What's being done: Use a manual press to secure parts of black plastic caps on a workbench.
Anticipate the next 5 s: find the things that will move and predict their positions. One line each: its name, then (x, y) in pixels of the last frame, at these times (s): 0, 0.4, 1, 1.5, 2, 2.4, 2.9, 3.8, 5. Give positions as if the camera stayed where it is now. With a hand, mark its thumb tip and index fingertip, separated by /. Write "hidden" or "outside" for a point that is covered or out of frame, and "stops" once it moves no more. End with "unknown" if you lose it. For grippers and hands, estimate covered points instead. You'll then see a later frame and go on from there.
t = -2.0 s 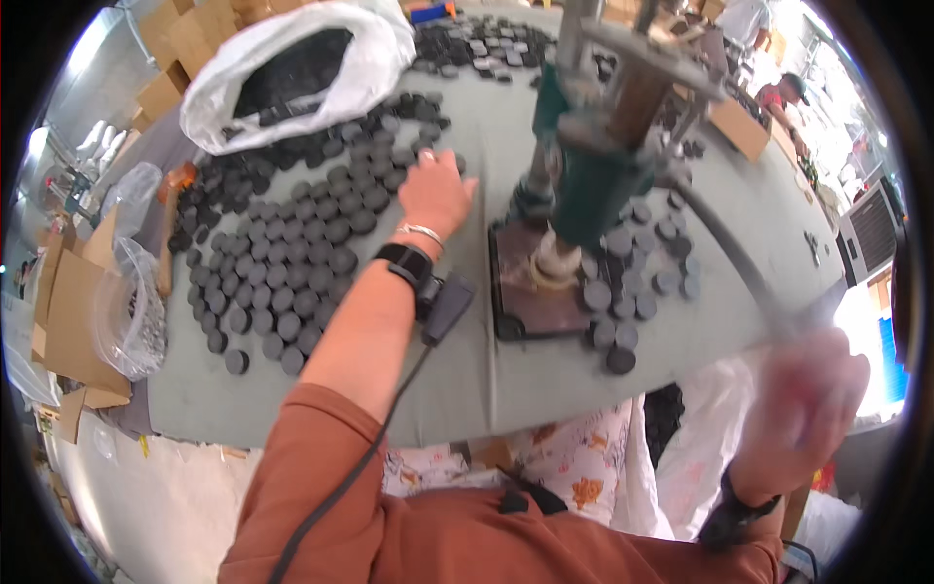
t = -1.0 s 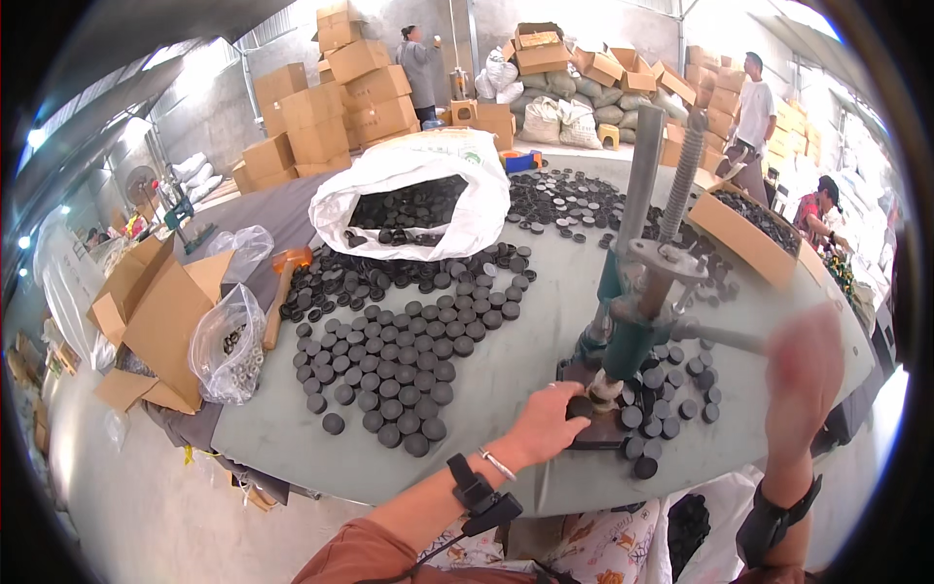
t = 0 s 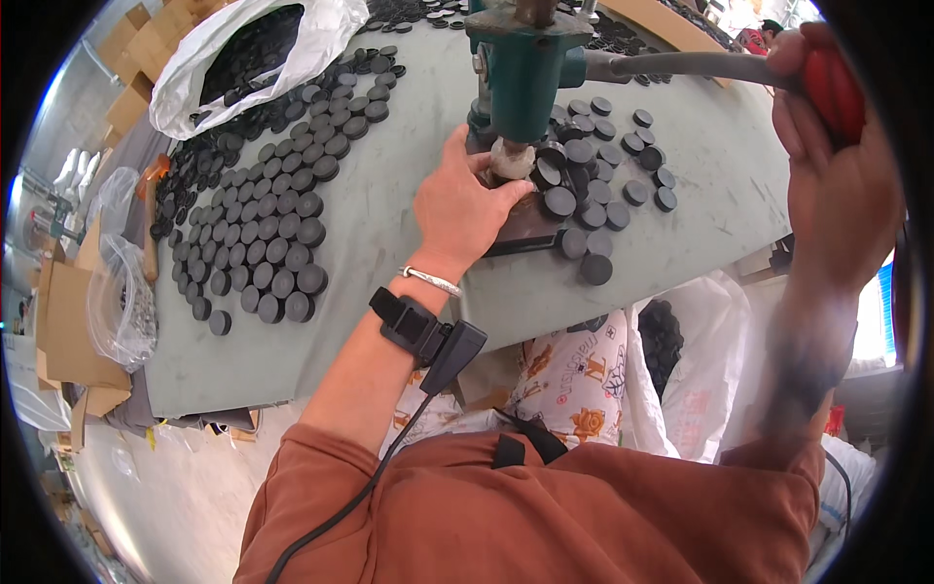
metal press lever with red grip: (700, 64) (656, 143) (634, 18) (611, 19) stops
left hand: (529, 188)/(462, 133) (508, 199)/(457, 139) (513, 224)/(463, 141) (531, 229)/(504, 143) (532, 219)/(513, 146) (536, 215)/(518, 143) (516, 211)/(504, 165) (310, 320)/(300, 286) (300, 316)/(295, 286)

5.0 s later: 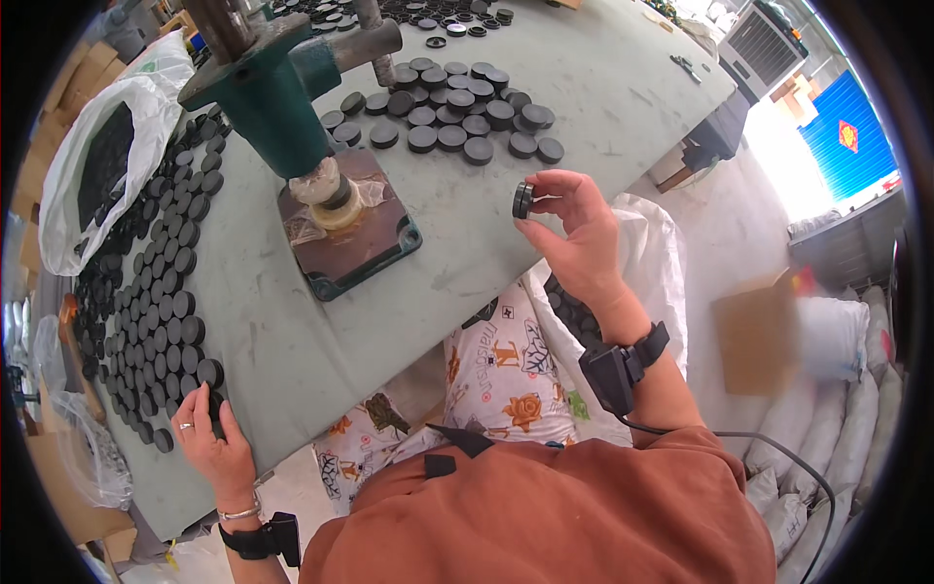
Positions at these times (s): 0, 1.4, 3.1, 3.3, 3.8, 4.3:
black plastic cap: (522, 200) (448, 333) (433, 339) (440, 309) (489, 174) (489, 174)
black plastic cap: (537, 115) (537, 115) (537, 115) (537, 115) (533, 117) (498, 194)
left hand: (220, 409)/(203, 385) (466, 355)/(458, 284) (446, 347)/(440, 315) (456, 330)/(435, 286) (447, 324)/(438, 295) (475, 281)/(451, 228)
right hand: (523, 218)/(537, 179) (474, 283)/(458, 318) (444, 335)/(439, 322) (457, 306)/(444, 289) (505, 149)/(519, 129) (507, 193)/(492, 193)

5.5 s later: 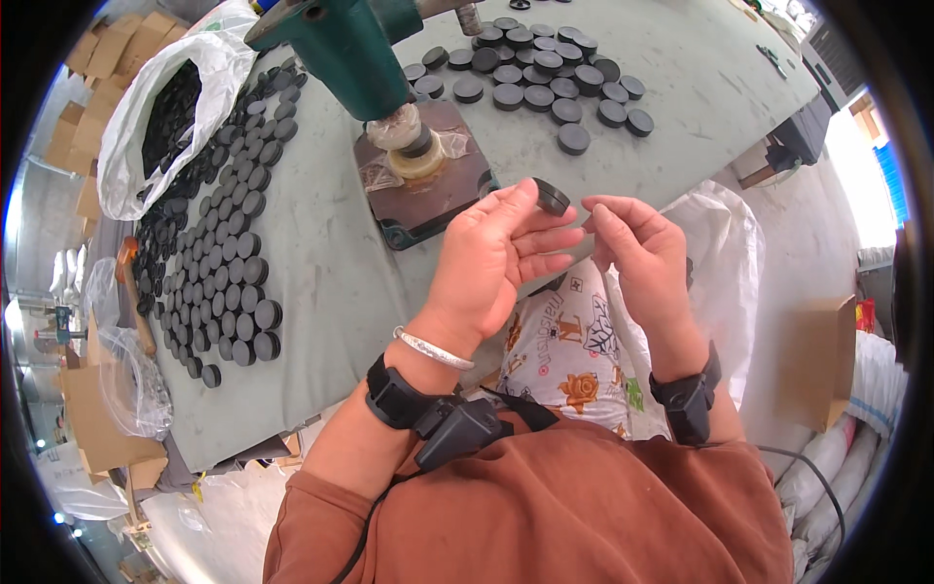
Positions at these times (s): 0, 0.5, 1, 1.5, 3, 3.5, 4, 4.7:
black plastic cap: (550, 197) (548, 200) (605, 130) stops
black plastic cap: (611, 112) (611, 112) (611, 112) (612, 104) (554, 188) (533, 214) (538, 219) (532, 242)
left hand: (526, 184)/(548, 197) (511, 186)/(556, 203) (505, 237)/(531, 248) (520, 233)/(542, 243) (533, 236)/(511, 192) (551, 234)/(532, 191) (518, 198)/(536, 196) (517, 254)/(524, 215)
right hand: (599, 211)/(583, 204) (574, 231)/(577, 199) (615, 150)/(623, 129) (602, 113)/(609, 92) (571, 177)/(556, 169) (568, 214)/(543, 203) (552, 235)/(550, 201) (549, 252)/(545, 217)

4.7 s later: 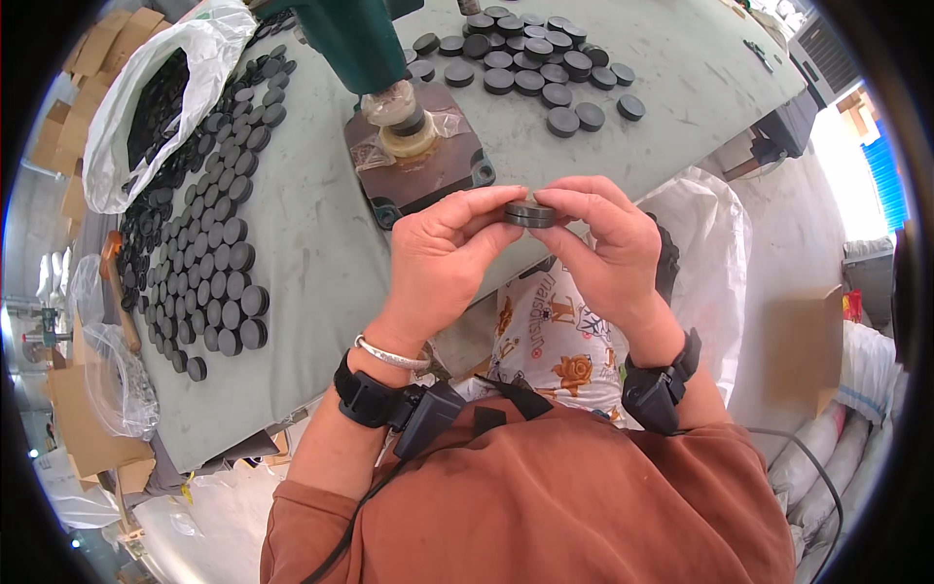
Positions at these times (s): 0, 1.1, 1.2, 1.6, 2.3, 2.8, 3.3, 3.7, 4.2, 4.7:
black plastic cap: (530, 215) (520, 227) (520, 228) (496, 213) (491, 243) (475, 228) (478, 229) (485, 235) (476, 239) (626, 137)
left hand: (511, 231)/(518, 192) (495, 243)/(500, 202) (493, 243)/(500, 203) (478, 235)/(477, 215) (496, 263)/(497, 211) (493, 251)/(479, 203) (496, 252)/(480, 207) (505, 262)/(493, 212) (495, 259)/(482, 211) (476, 267)/(461, 211)
right hand: (543, 229)/(540, 194) (528, 232)/(519, 194) (526, 233)/(519, 190) (532, 218)/(510, 198) (505, 252)/(493, 219) (514, 234)/(493, 211) (505, 230)/(489, 211) (510, 238)/(492, 215) (498, 245)/(482, 220) (606, 147)/(628, 121)

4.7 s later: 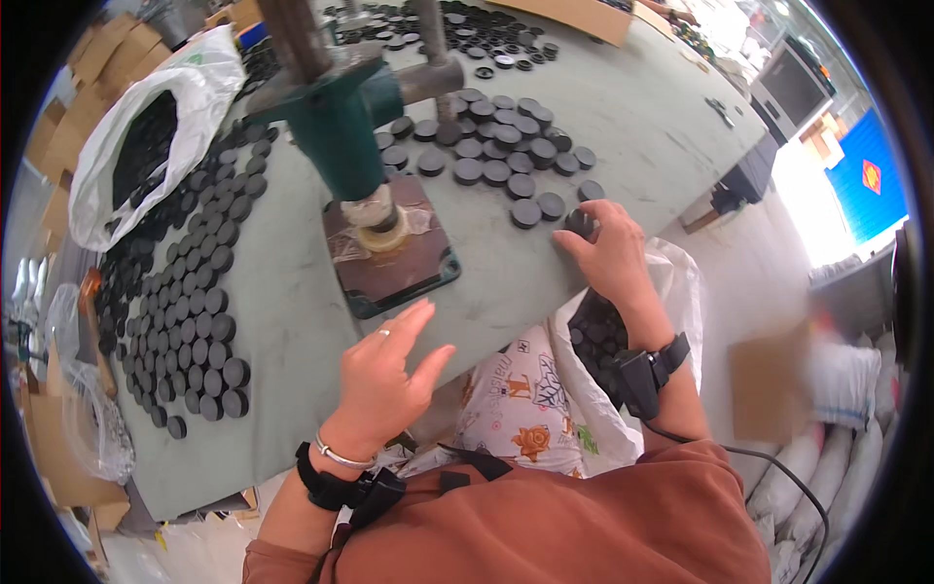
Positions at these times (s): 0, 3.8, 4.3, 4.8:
metal press lever with red grip: (432, 29) (519, 139) (535, 104) (550, 71)
black plastic cap: (382, 222) (382, 222) (414, 212) (474, 228)
black plastic cap: hidden (303, 272) (370, 227) (377, 224)
left hand: (440, 355)/(426, 306) (313, 282)/(290, 252) (397, 231)/(331, 186) (411, 230)/(338, 183)
right hand: (562, 234)/(584, 206) (627, 248)/(625, 224) unknown

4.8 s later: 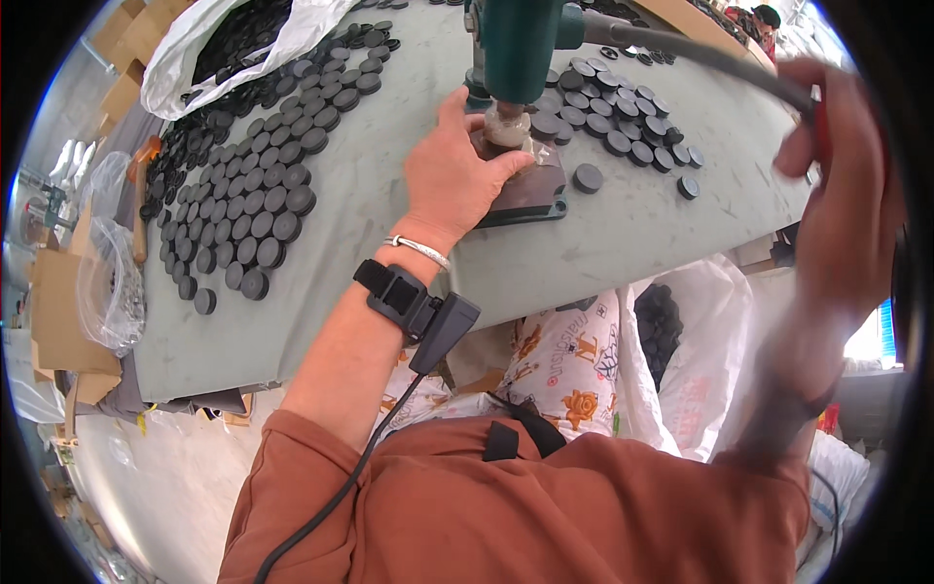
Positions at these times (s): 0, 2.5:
metal press lever with red grip: (708, 58) (677, 69)
right hand: (823, 96)/(799, 87) (791, 133)/(801, 109)

